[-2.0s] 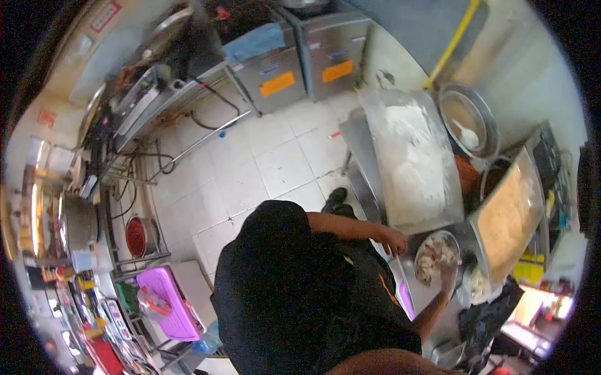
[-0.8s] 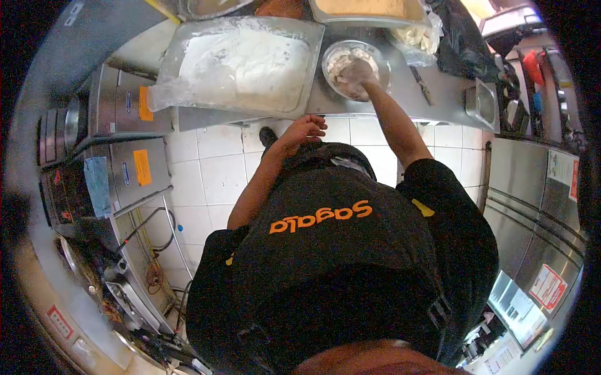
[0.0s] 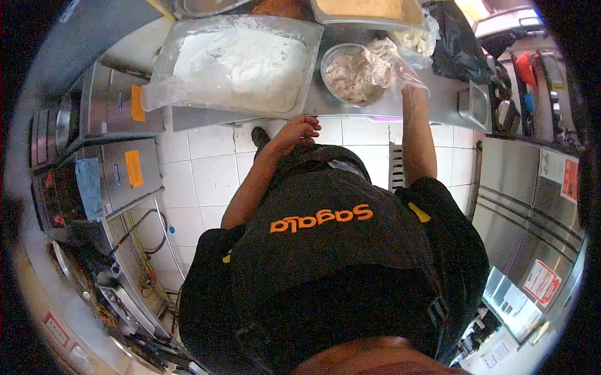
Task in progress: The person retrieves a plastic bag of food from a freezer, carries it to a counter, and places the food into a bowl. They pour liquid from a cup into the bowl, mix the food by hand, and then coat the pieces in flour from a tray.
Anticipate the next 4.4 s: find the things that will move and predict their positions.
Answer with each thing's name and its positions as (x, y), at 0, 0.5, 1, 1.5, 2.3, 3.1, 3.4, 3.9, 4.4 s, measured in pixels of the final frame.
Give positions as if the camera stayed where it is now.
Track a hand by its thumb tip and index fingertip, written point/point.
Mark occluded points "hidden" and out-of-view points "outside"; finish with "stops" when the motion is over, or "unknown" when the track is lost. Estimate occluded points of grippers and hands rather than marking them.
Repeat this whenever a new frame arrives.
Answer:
handful of raw chicken pieces: (379, 61) (382, 58) (380, 59) (381, 47) (280, 66) stops
left hand: (312, 130)/(317, 124) (312, 126)/(316, 124) (280, 108)/(282, 111) (291, 111)/(295, 114) (291, 120)/(294, 121) (295, 119)/(298, 121) (297, 119)/(300, 121) (324, 136)/(327, 131) (349, 98)/(350, 102)
right hand: (391, 59)/(384, 54) (398, 54)/(392, 49) (395, 54)/(389, 49) (399, 39)/(392, 35) (277, 44)/(279, 46) (273, 40)/(267, 36) (279, 38)/(269, 31) (350, 62)/(350, 55) (338, 71)/(346, 58)

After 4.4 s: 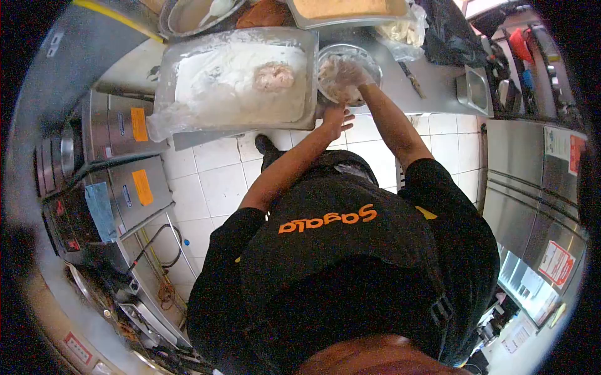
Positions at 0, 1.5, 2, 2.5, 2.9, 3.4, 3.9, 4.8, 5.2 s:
handful of raw chicken pieces: (340, 79) (345, 84) (341, 79) (368, 76) (375, 70) (283, 60) (275, 66) stops
left hand: (345, 102)/(346, 105) (345, 102)/(344, 97) (345, 101)/(347, 101) (348, 122)/(349, 122) (322, 127)/(325, 130) (317, 125)/(319, 126) (312, 127)/(314, 126) (344, 112)/(345, 101) (344, 114)/(344, 100)
right hand: (331, 75)/(338, 61) (351, 97)/(345, 90) (346, 79)/(342, 72) (366, 80)/(365, 71) (370, 75)/(366, 65) (279, 54)/(267, 57) (304, 52)/(299, 45) (333, 94)/(328, 87) (336, 90)/(331, 84)

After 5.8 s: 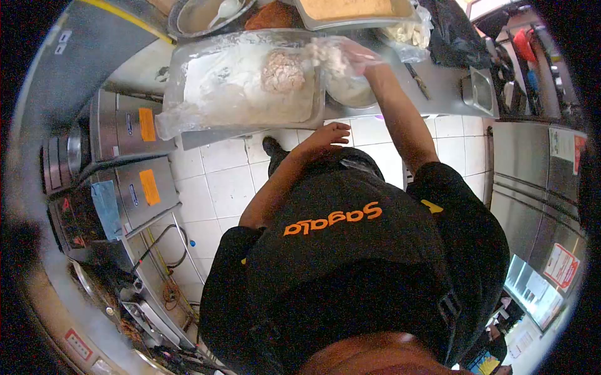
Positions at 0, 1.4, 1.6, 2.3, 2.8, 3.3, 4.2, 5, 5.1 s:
clear plastic bag of flour: hidden hidden hidden hidden hidden hidden (338, 94) (349, 110) (350, 130)
small handful of raw chicken pieces: (328, 56) (293, 67) (293, 67) (293, 67) hidden hidden hidden hidden hidden
left hand: (345, 137)/(349, 131) (368, 77)/(371, 77) (355, 63)/(368, 69) (349, 68)/(363, 74) (352, 119)/(354, 117) (327, 211)/(324, 212) (371, 221)/(367, 222) (363, 224)/(361, 224) (357, 225)/(355, 224)
right hand: (324, 52)/(314, 49) (349, 76)/(349, 67) (344, 77)/(343, 68) (359, 92)/(352, 85) (406, 105)/(403, 103) (386, 169)/(388, 169) (343, 98)/(346, 99) (358, 112)/(361, 111) (357, 127)/(360, 126)

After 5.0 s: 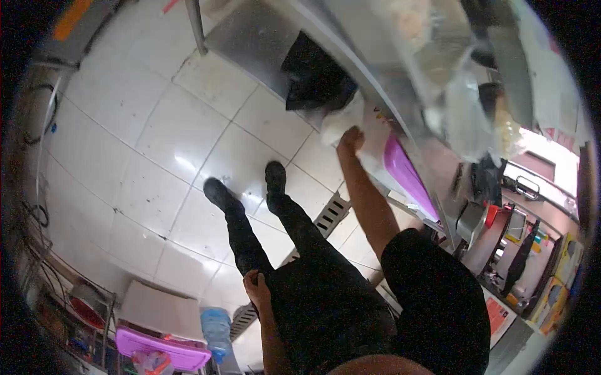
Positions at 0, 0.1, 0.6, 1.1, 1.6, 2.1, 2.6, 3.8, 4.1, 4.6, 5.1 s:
clear plastic bag of flour: (340, 124) (324, 145) outside hidden hidden hidden hidden hidden hidden hidden hidden
left hand: (259, 275)/(255, 272) (252, 272)/(248, 270) outside/(150, 353) unknown
right hand: (347, 136)/(351, 137) (336, 149)/(339, 152) outside unknown

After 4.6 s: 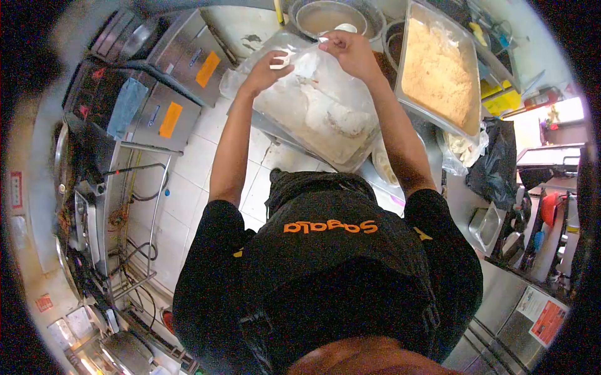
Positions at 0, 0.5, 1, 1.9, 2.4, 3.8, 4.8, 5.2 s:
clear plastic bag of flour: (324, 80) (329, 82) (336, 78) (323, 76) (311, 67) (326, 97) (329, 82) (336, 77)
left hand: (289, 68)/(285, 58) (294, 61)/(294, 57) (304, 50)/(301, 47) (290, 56)/(286, 47) (287, 64)/(284, 56) (268, 98)/(272, 95) (247, 102)/(248, 102) (257, 113)/(255, 110)
right hand: (321, 47)/(324, 38) (341, 47)/(343, 45) (365, 49)/(369, 45) (338, 55)/(341, 46) (320, 52)/(319, 45) (355, 108)/(359, 88) (362, 92)/(365, 93) (366, 89)/(369, 92)

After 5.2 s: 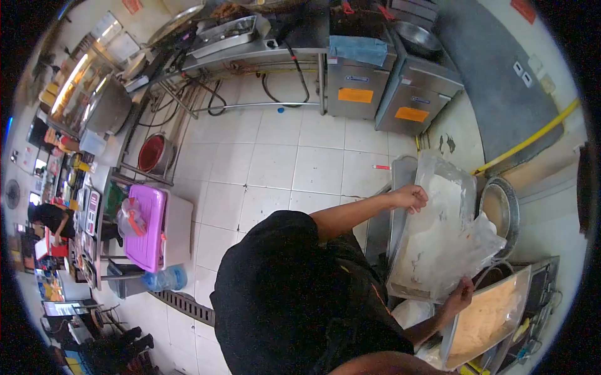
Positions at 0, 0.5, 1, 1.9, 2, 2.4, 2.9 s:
clear plastic bag of flour: (468, 255) (478, 277) (461, 374) (446, 373) (440, 368) (432, 370) (426, 371)
left hand: (425, 204)/(425, 200) (419, 214)/(423, 212) (438, 233)/(440, 231) (440, 232)/(442, 230) (438, 231)/(440, 228) (439, 232)/(440, 230) (431, 196)/(430, 193)
right hand: (467, 280)/(464, 282) (471, 299)/(470, 296) outside outside (437, 370)/(442, 370) (427, 361)/(429, 359) (420, 367)/(420, 365)

